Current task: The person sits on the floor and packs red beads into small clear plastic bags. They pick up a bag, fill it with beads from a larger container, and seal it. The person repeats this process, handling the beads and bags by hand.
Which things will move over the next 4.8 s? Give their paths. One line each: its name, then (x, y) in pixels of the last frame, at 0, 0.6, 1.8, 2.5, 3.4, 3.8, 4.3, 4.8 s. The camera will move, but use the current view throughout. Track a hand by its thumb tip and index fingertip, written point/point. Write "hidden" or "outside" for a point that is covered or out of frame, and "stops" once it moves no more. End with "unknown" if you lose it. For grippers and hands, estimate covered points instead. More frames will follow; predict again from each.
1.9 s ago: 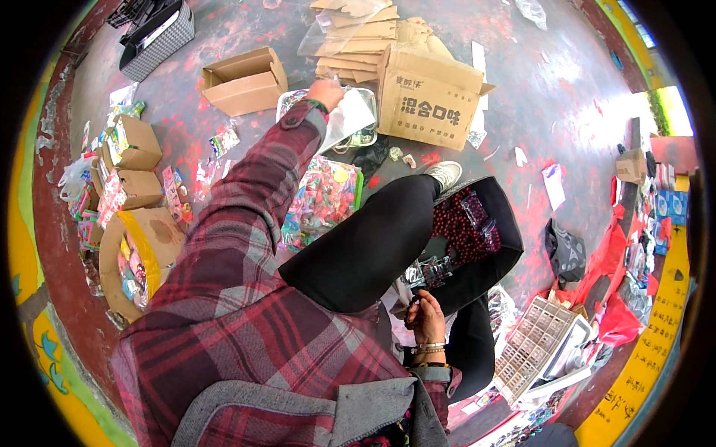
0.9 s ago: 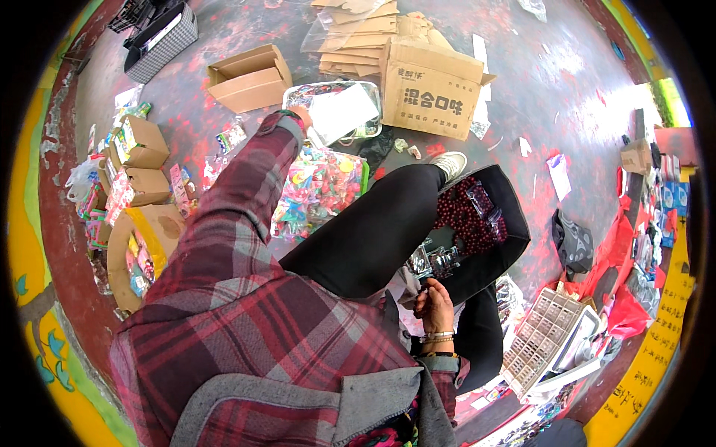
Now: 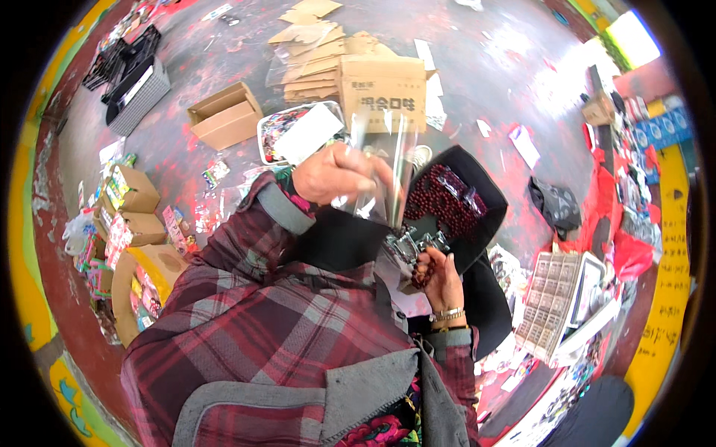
small clear plastic bag: (378, 168) (428, 252) (441, 264) (429, 286) (428, 279) (428, 284) (420, 293) (428, 319)
dark red bead bracelet: (423, 272) (435, 268) (446, 293) (455, 265) (453, 266) (463, 264) (478, 280) (478, 283)
left hand: (365, 188)/(379, 196) (428, 274)/(412, 278) (434, 239)/(435, 238) (438, 273)/(432, 269) (418, 259)/(432, 254) (418, 261)/(433, 258) (419, 274)/(428, 275) (435, 300)/(446, 305)
right hand: (452, 254)/(429, 250) (455, 258)/(439, 248) (458, 273)/(451, 267) (444, 282)/(443, 279) (438, 282)/(441, 275) (448, 277)/(452, 270) (496, 281)/(495, 258) (515, 288)/(507, 266)

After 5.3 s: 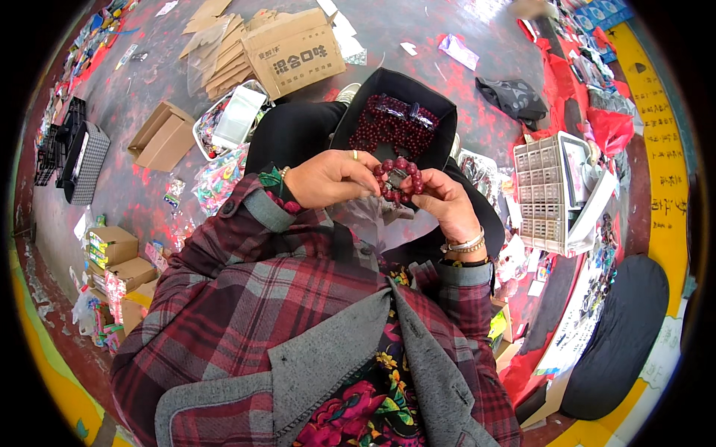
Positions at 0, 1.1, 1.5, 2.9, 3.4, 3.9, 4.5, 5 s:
small clear plastic bag: (369, 217) (375, 190) (385, 192) (374, 211) (382, 208) stops
dark red bead bracelet: (398, 180) (457, 178) (445, 185) (387, 199) (416, 187) (428, 180) (408, 192) (401, 192)
left hand: (365, 193)/(375, 195) (362, 171)/(366, 171) (377, 177)/(377, 177) (384, 175)/(386, 182) (383, 181)/(384, 187) (381, 186)/(382, 188) (387, 186)/(387, 185) (390, 182)/(393, 184)
right hand: (414, 194)/(409, 178) (455, 178)/(453, 169) (439, 187)/(438, 172) (402, 178)/(395, 177) (439, 173)/(423, 161) (449, 174)/(441, 159) (422, 190)/(418, 173) (417, 195)/(418, 182)

